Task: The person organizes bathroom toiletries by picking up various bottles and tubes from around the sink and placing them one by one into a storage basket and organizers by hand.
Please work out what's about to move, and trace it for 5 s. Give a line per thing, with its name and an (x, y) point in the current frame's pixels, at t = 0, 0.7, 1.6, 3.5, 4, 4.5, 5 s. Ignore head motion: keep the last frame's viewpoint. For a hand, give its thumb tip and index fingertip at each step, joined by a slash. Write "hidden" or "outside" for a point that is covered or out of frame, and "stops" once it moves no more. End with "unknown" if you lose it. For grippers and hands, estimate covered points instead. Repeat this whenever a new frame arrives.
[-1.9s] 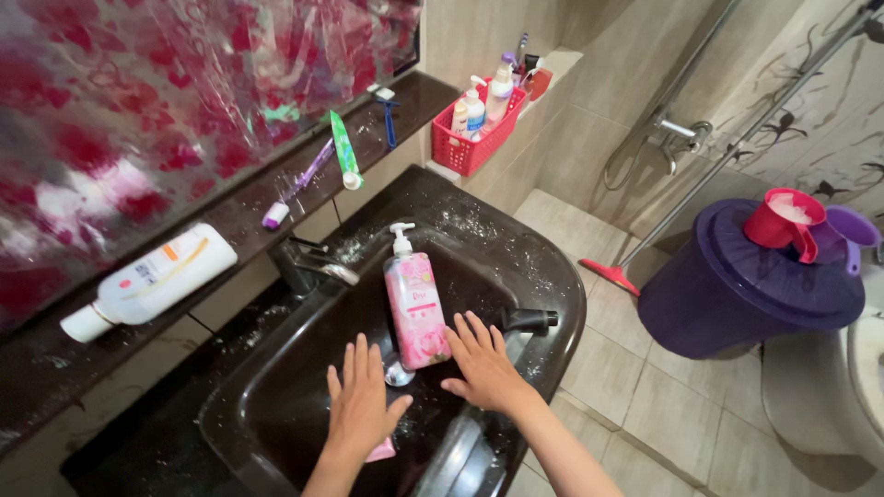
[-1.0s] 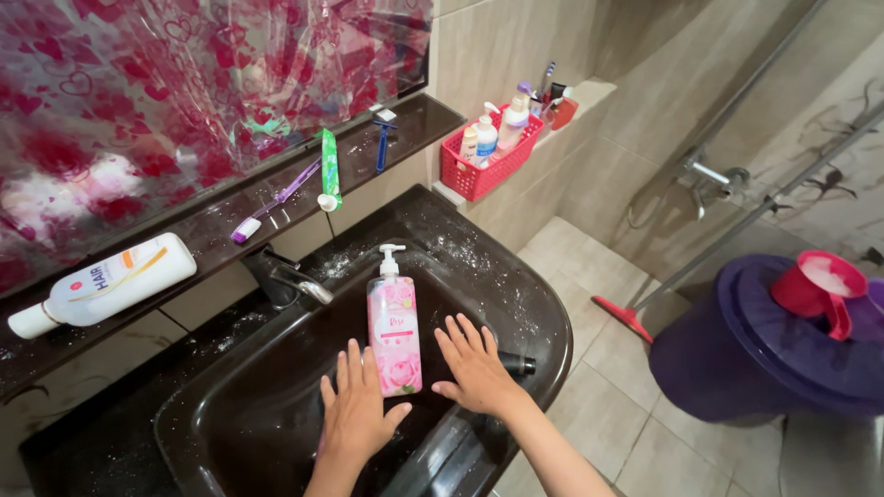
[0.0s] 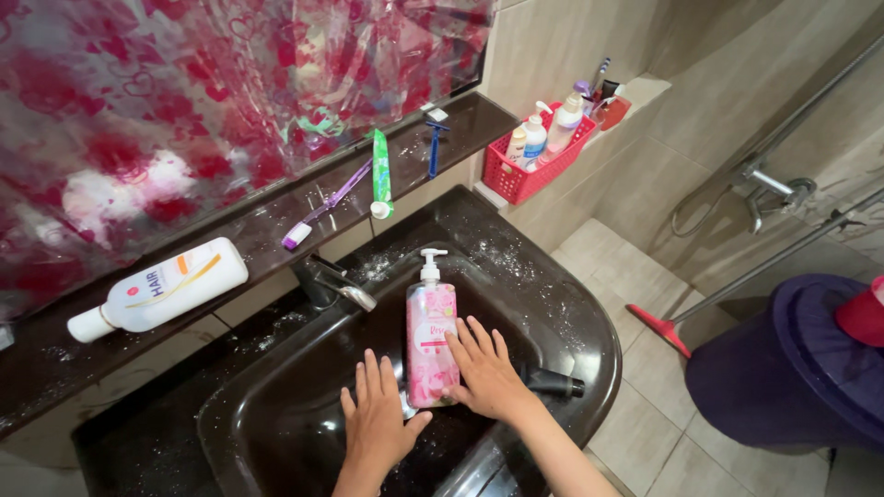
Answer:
left hand: (428, 417)/(381, 360) (423, 403)/(372, 353) (411, 391)/(353, 349) unknown
right hand: (447, 393)/(451, 331) (449, 378)/(448, 318) (437, 369)/(426, 308) (405, 394)/(384, 330) (397, 388)/(387, 325) (408, 387)/(394, 325) (440, 385)/(421, 327)

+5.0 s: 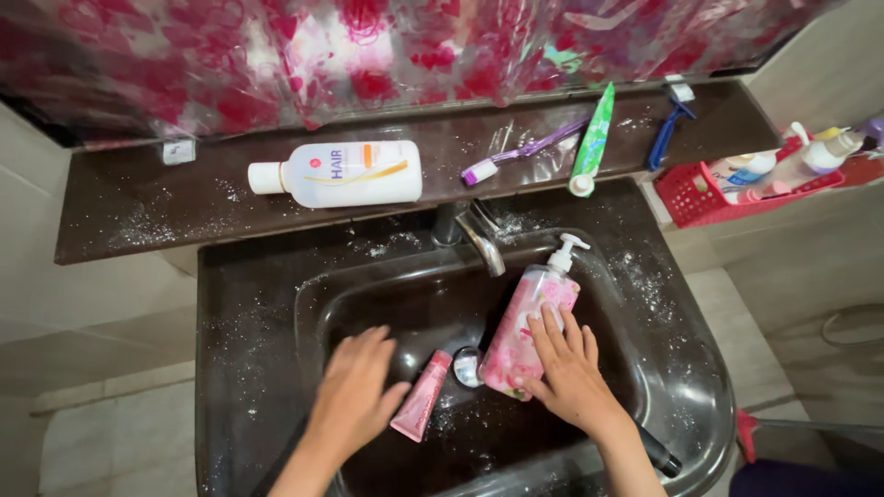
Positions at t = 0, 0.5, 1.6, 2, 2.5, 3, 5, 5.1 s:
left hand: (404, 386)/(388, 340) (487, 391)/(484, 327) (498, 439)/(463, 365) (506, 425)/(471, 355) (543, 401)/(495, 347) (532, 391)/(484, 341) outside (132, 493)/outside
right hand: (518, 380)/(531, 315) (556, 394)/(573, 330) (591, 391)/(605, 340) (579, 407)/(590, 343) (600, 383)/(600, 314) (585, 373)/(581, 304) (417, 389)/(429, 311) (422, 391)/(437, 315)

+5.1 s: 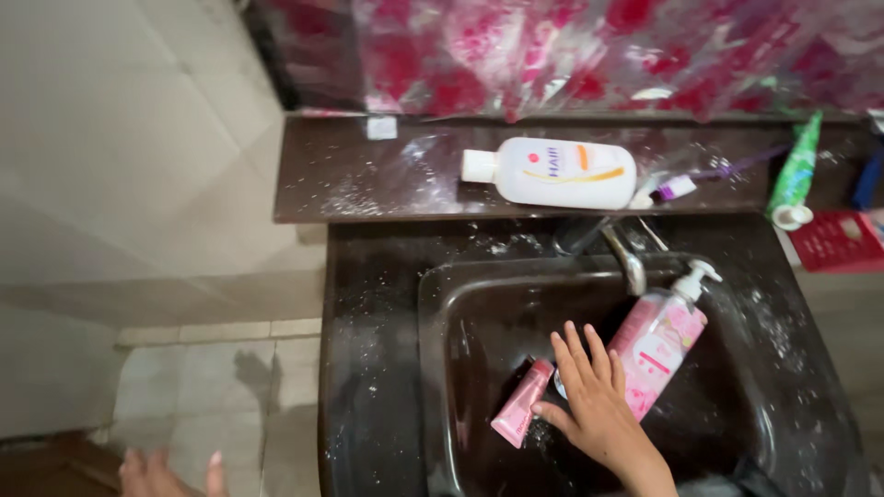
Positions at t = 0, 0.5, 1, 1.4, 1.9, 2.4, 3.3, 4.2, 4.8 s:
pink Rose pump bottle: (652, 351) (652, 351) (652, 351) (643, 364) (642, 367) (660, 377) (742, 445) (816, 419) (805, 407)
left hand: (219, 457)/(168, 454) (461, 403)/(447, 353) (539, 418)/(534, 378) (522, 412)/(519, 365) (601, 406)/(590, 345) (642, 390)/(627, 339) (705, 429)/(689, 390) (753, 401)/(739, 377) (743, 381)/(733, 367)
right hand: (532, 405)/(555, 330) (585, 426)/(622, 359) (622, 429)/(652, 371) (625, 355)/(702, 331) (623, 350)/(700, 331) (688, 367)/(724, 344) (805, 432)/(794, 394) (879, 432)/(865, 385) (864, 417)/(850, 387)

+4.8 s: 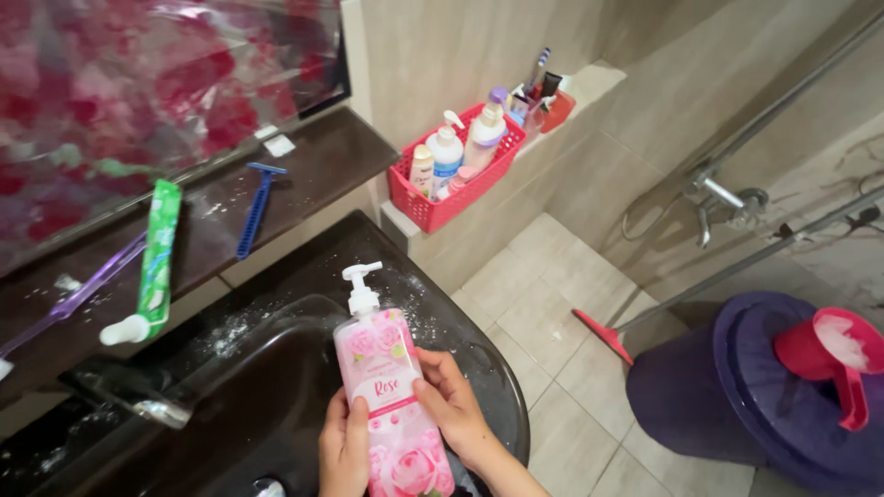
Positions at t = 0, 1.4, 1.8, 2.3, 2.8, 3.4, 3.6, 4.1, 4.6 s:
pink Rose pump bottle: (391, 400) (545, 253) (581, 218) (561, 197) (572, 175) (590, 149) (590, 144) (577, 104) (573, 53)
left hand: (359, 403)/(364, 384) (511, 275)/(508, 270) (546, 233)/(539, 230) (534, 206)/(530, 205) (544, 180)/(538, 182) (565, 153)/(559, 156) (566, 148)/(560, 149) (558, 106)/(543, 98) (555, 53)/(536, 37)
right hand: (417, 383)/(410, 355) (581, 229)/(562, 216) (610, 195)/(591, 184) (587, 181)/(574, 171) (594, 152)/(580, 144) (606, 130)/(590, 123) (605, 128)/(591, 120) (590, 98)/(584, 83) (579, 61)/(572, 46)

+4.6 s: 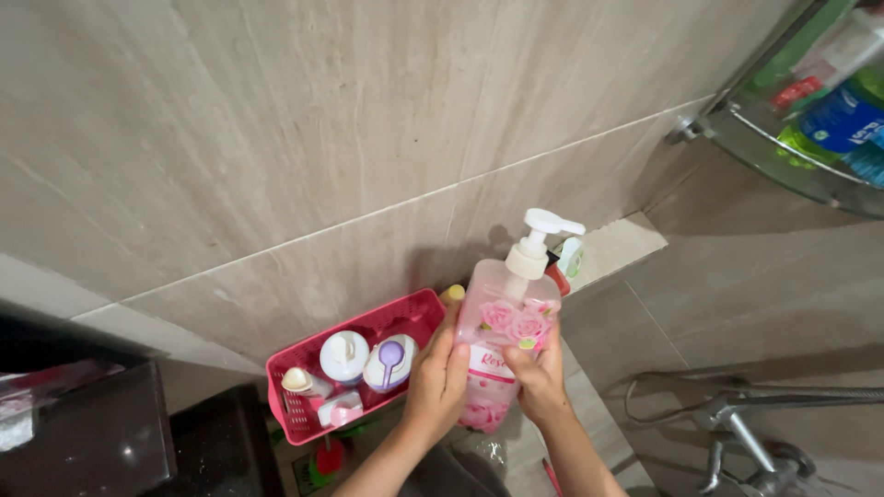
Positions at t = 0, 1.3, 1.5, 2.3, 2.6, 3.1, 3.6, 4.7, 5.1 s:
pink Rose pump bottle: (497, 341) (435, 307) (434, 307) (422, 312) (426, 311) (430, 309) (427, 309) (425, 316) (425, 316)
white bottle with purple pump: (389, 363) (401, 356) (397, 352) (394, 345) (387, 332) (385, 324) (380, 330) stops
small white and pink bottle: (340, 409) (340, 409) (340, 409) (340, 409) (340, 409) (340, 409) (340, 409) (414, 369) (411, 367)
left hand: (461, 346)/(455, 302) (414, 375)/(385, 335) (414, 366)/(382, 335) (412, 356)/(381, 332) (404, 337)/(372, 324) (400, 328)/(367, 313) (380, 404)/(365, 385) (419, 377)/(406, 362) (415, 379)/(397, 363)
right hand: (508, 348)/(528, 296) (421, 329)/(455, 295) (420, 332)/(458, 293) (425, 344)/(438, 298) (427, 344)/(444, 298) (428, 346)/(447, 298) (430, 354)/(455, 300) (447, 378)/(471, 322) (447, 387)/(458, 340)

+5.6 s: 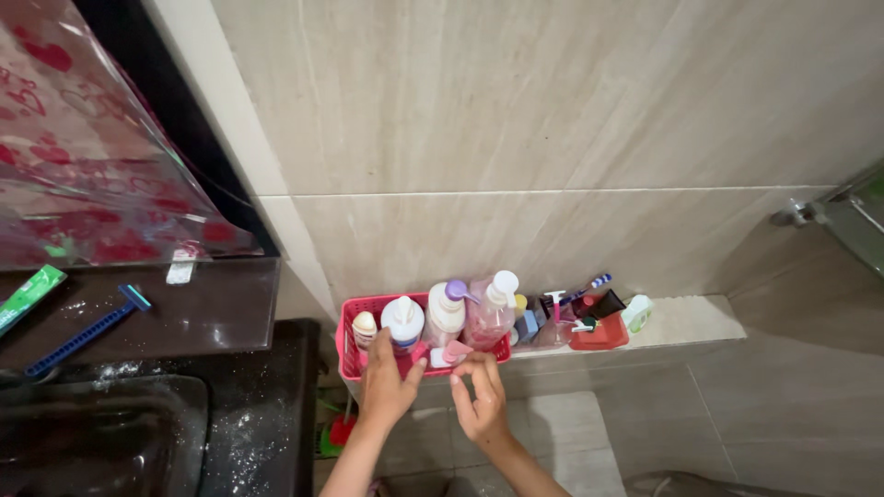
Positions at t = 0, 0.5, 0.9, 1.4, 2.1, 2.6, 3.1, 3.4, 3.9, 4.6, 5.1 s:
left hand: (422, 360)/(387, 330) (427, 360)/(387, 322) (427, 365)/(381, 317) (397, 386)/(381, 353) (321, 413)/(312, 425) (300, 458)/(294, 460) (219, 484)/(207, 493) outside outside outside outside
right hand: (458, 378)/(459, 371) (444, 376)/(445, 370) (433, 371)/(432, 361) (410, 374)/(410, 361) (364, 405)/(364, 392) (353, 438)/(350, 415) (280, 464)/(281, 440) outside/(192, 488) outside outside outside

